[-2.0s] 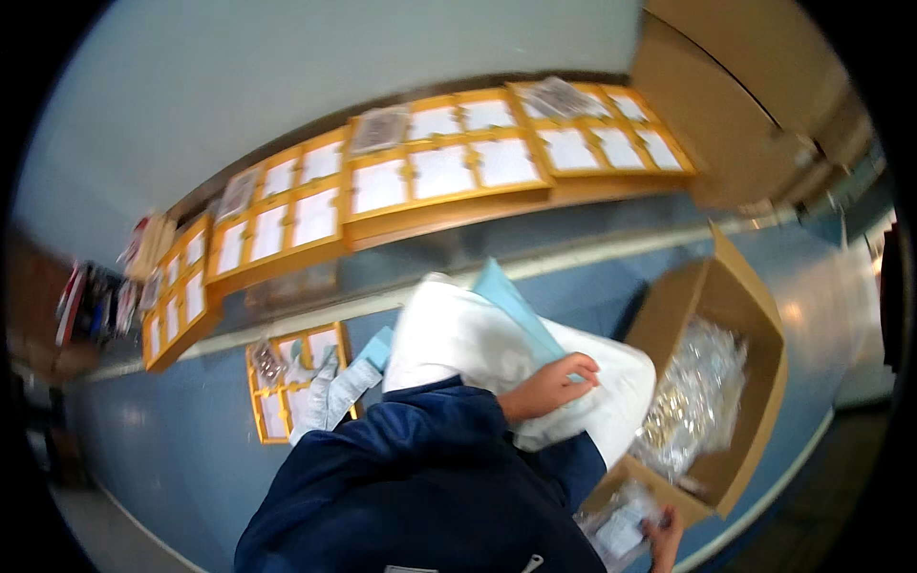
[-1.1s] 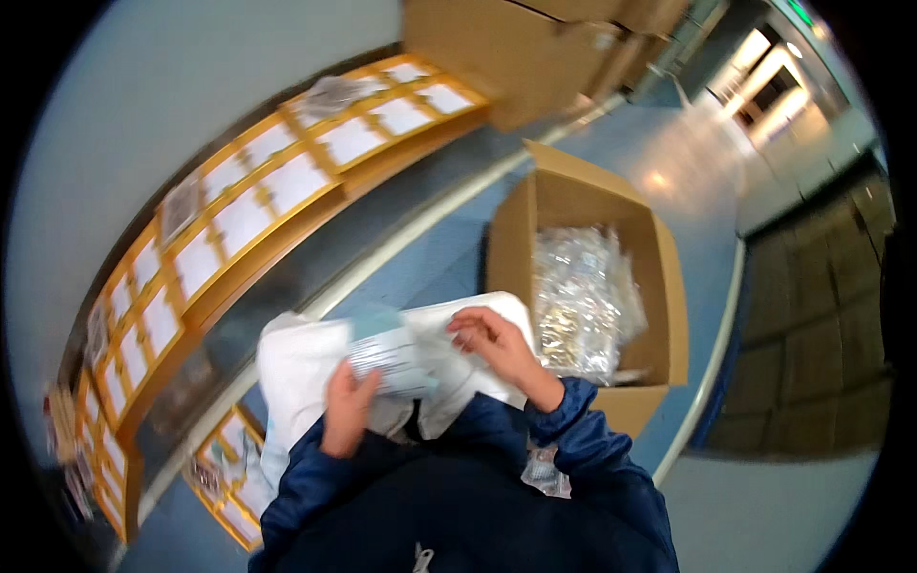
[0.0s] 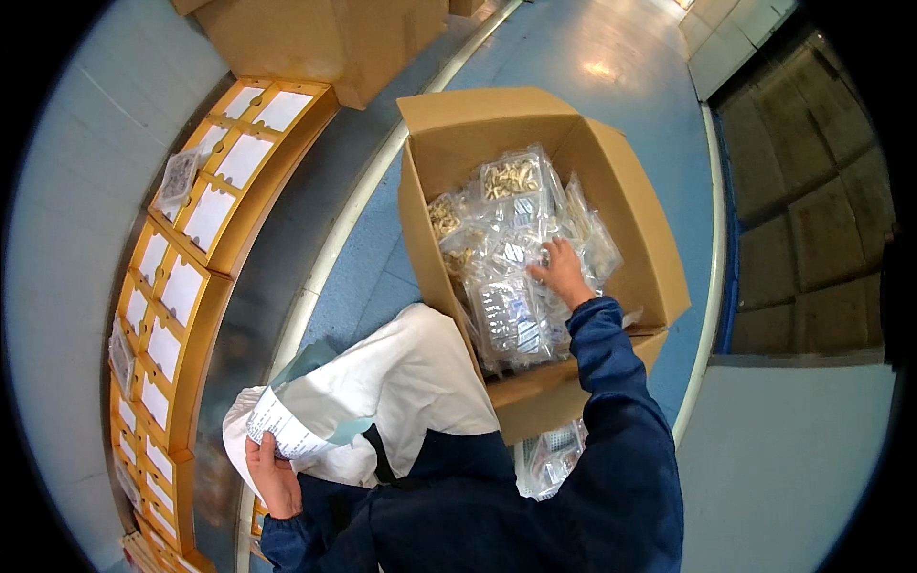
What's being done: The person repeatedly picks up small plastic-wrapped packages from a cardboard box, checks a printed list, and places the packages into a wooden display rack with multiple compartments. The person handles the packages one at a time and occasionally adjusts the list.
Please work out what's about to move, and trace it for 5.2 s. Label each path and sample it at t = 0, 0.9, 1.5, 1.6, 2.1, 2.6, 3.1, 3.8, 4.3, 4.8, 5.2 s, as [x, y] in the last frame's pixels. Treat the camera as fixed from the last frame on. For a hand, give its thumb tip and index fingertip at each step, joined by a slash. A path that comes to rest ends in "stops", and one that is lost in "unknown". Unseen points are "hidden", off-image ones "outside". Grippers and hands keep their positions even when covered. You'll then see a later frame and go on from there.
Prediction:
light blue label backing strip: [294, 408] [290, 415] [287, 417] [282, 421] [329, 420] [340, 422] [342, 422] [335, 416] [334, 401] [260, 433] [314, 412]
plastic-wrapped food tray: [513, 318] [513, 320] [535, 345] [507, 370] [455, 421] [423, 435] [423, 435] [423, 435] [423, 435] [423, 435] [441, 429]
white printed label: hidden hidden hidden hidden hidden hidden hidden [369, 420] [384, 419] [487, 402] [480, 414]
left hand: [266, 434]/[264, 419] [260, 442]/[256, 425] [257, 443]/[254, 423] [257, 447]/[251, 426] [315, 457]/[311, 437] [366, 485]/[371, 472] [362, 485]/[365, 469] [359, 493]/[364, 453] [364, 491]/[362, 441] [299, 457]/[296, 437] [429, 445]/[425, 430]
right hand: [533, 263]/[548, 244] [535, 281]/[557, 261] [586, 341]/[584, 334] [556, 375]/[558, 363] [493, 425]/[498, 390] [378, 479]/[354, 466] [378, 462]/[375, 454] [375, 443]/[357, 440] [382, 428]/[382, 418] [485, 416]/[487, 411] [477, 423]/[484, 422]

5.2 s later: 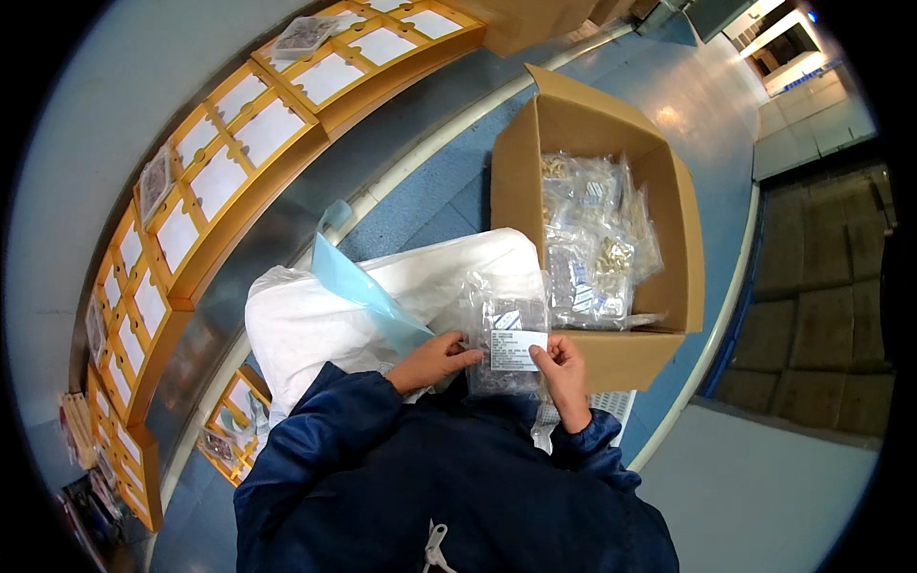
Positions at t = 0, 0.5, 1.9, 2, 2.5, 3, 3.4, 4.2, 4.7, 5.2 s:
light blue label backing strip: [365, 298] [365, 298] [365, 298] [365, 298] [365, 298] [373, 283] [305, 315] [322, 328] [337, 334] [359, 308]
plastic-wrapped food tray: [506, 338] [505, 338] [511, 335] [509, 336] [517, 352] [567, 431] stops
plastic-wrapped food tray: [573, 279] [573, 279] [573, 279] [573, 279] [573, 279] [573, 279] [563, 280] [548, 360] [560, 350] [480, 355]
white printed label: [517, 351] [512, 346] [512, 334] [509, 336] [512, 340] [579, 434] hidden hidden hidden hidden
left hand: [477, 358]/[470, 347] [481, 362]/[478, 342] [478, 361]/[474, 346] [481, 361]/[477, 346] [482, 366]/[479, 353] [417, 295]/[421, 286] [253, 285]/[258, 274] [279, 309]/[287, 302] [290, 309]/[301, 303] [329, 309]/[330, 303]
right hand: [533, 347]/[538, 347] [529, 342]/[535, 344] [516, 363]/[497, 357] [533, 349]/[516, 343] [529, 329]/[553, 291] [623, 339]/[640, 320] [564, 278]/[590, 270] [576, 354]/[561, 331] [599, 360]/[595, 352] [486, 364]/[460, 353]

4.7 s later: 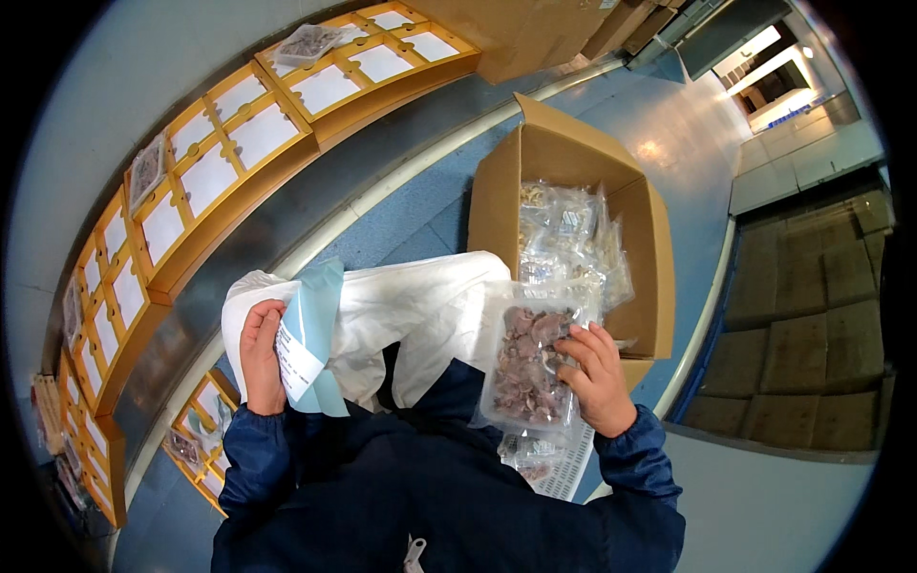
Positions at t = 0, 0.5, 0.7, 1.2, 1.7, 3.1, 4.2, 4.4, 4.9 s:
light blue label backing strip: [312, 341] [336, 317] [363, 313] [383, 303] [364, 292] [357, 285] [373, 306] stops
plastic-wrapped food tray: [532, 364] [454, 367] [450, 371] [450, 371] [450, 371] [450, 371] [465, 368] stops
white printed label: hidden hidden hidden [398, 318] [466, 282] [406, 296] [476, 373] [474, 373] [468, 370]
left hand: [270, 310]/[282, 306] [309, 314]/[310, 308] [337, 319]/[338, 313] [386, 339]/[390, 322] [325, 319]/[330, 306] [388, 368]/[397, 323] [433, 365]/[427, 360] [433, 364]/[427, 360] [432, 367]/[422, 368]
right hand: [568, 378]/[565, 370] [458, 378]/[433, 367] [426, 369]/[412, 341] [421, 322]/[420, 292] [493, 278]/[490, 270] [437, 288]/[430, 272] [492, 370]/[493, 366] stops

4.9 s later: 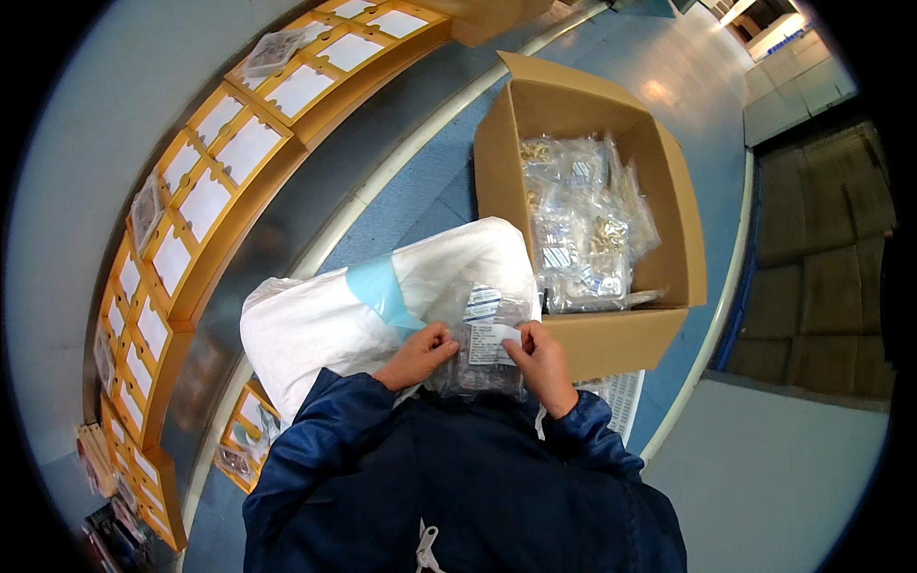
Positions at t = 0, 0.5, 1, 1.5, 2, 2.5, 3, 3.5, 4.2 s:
light blue label backing strip: [380, 291] [380, 291] [380, 291] [380, 291] [391, 311] [362, 317] [343, 310] [372, 316] [377, 310]
plastic-wrapped food tray: [487, 344] [489, 331] [497, 350] [520, 356] [572, 416] stops
plastic-wrapped food tray: [557, 246] [557, 246] [557, 246] [557, 246] [557, 246] [561, 251] [572, 294] [505, 335] [496, 357]
white printed label: [493, 344] [504, 347] [514, 350] [526, 353] hidden hidden hidden hidden hidden
left hand: [456, 346]/[446, 348] [459, 342]/[455, 341] [485, 330]/[477, 330] [482, 358]/[481, 353] [396, 373]/[389, 359] [355, 361]/[352, 353] [327, 318]/[330, 298] [354, 325]/[368, 311] [434, 358]/[441, 345]
right hand: [511, 342]/[517, 338] [499, 333]/[482, 323] [508, 332]/[495, 302] [542, 301]/[543, 301] [603, 286]/[607, 281] [567, 245]/[586, 236] [602, 313]/[605, 303] [543, 332]/[555, 295] [454, 340]/[445, 330]

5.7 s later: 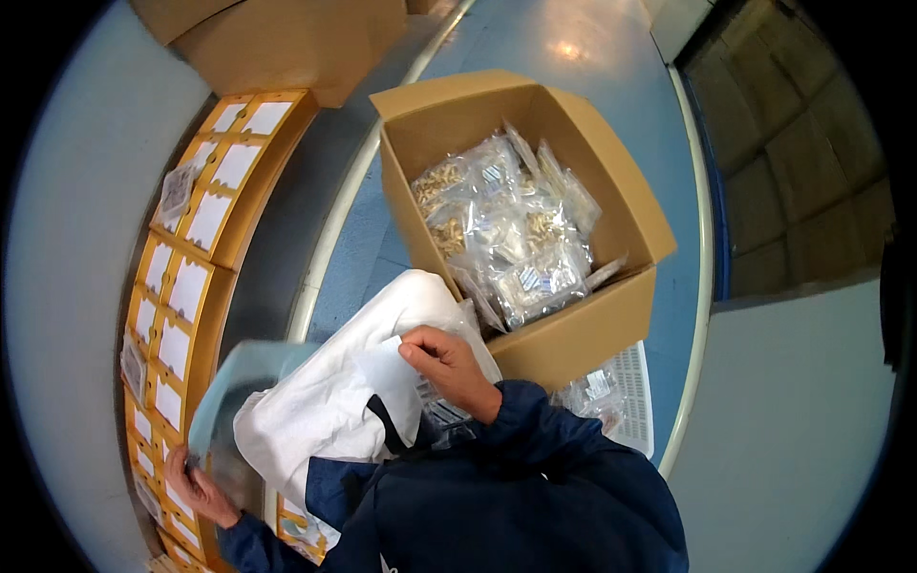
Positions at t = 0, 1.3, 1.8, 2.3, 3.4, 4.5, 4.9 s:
light blue label backing strip: [222, 394] [342, 379] stops
plastic-wrapped food tray: [451, 401] [456, 376] [458, 372] [455, 372] [456, 371] [452, 373] [444, 371]
white printed label: [384, 364] [471, 391] [464, 379] [478, 365] [491, 362] [462, 375] [457, 382]
left hand: [198, 466]/[191, 450] [419, 414]/[409, 389] [441, 409]/[429, 382] [440, 399]/[437, 382] [417, 380]/[383, 346] [446, 400]/[436, 384] [446, 405]/[440, 388]
right hand: [404, 352]/[402, 355] [485, 381]/[490, 378] [478, 366]/[479, 365] [491, 355]/[487, 352] [499, 351]/[487, 341] [475, 369]/[484, 359] [457, 367]/[466, 324]

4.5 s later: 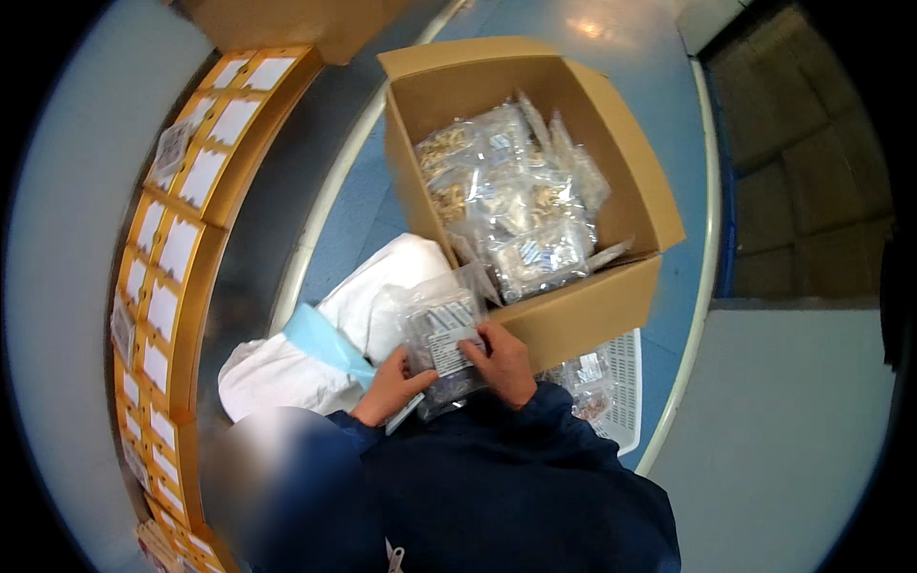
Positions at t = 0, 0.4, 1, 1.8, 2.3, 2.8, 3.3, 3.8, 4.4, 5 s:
light blue label backing strip: [327, 344] [327, 344] [327, 344] [327, 344] [327, 344] [327, 344] [295, 329] [347, 325] [348, 318] [248, 283]
plastic-wrapped food tray: [444, 344] [435, 342] [430, 356] [551, 408] [551, 408] [551, 408] [551, 408] hidden hidden hidden
plastic-wrapped food tray: [473, 268] [473, 268] [473, 268] [479, 252] [506, 216] [519, 202] [397, 342] [284, 437] stops
white printed label: hidden hidden hidden hidden hidden hidden hidden hidden [349, 372] [388, 320]
left hand: [435, 373]/[426, 355] [435, 378]/[430, 359] [431, 384]/[427, 366] [441, 379]/[441, 372] [441, 370]/[445, 372] [440, 368]/[444, 371] [236, 320]/[266, 317] [294, 352]/[315, 348] [331, 338]/[332, 321] [241, 302]/[228, 297]
right hand: [468, 343]/[478, 333] [449, 340]/[462, 296] [435, 312]/[453, 264] [491, 272]/[501, 244] [527, 221]/[526, 217] [549, 247]/[546, 235] [451, 387]/[432, 385] [365, 383]/[364, 361] [371, 366]/[360, 357] [407, 304]/[413, 294]

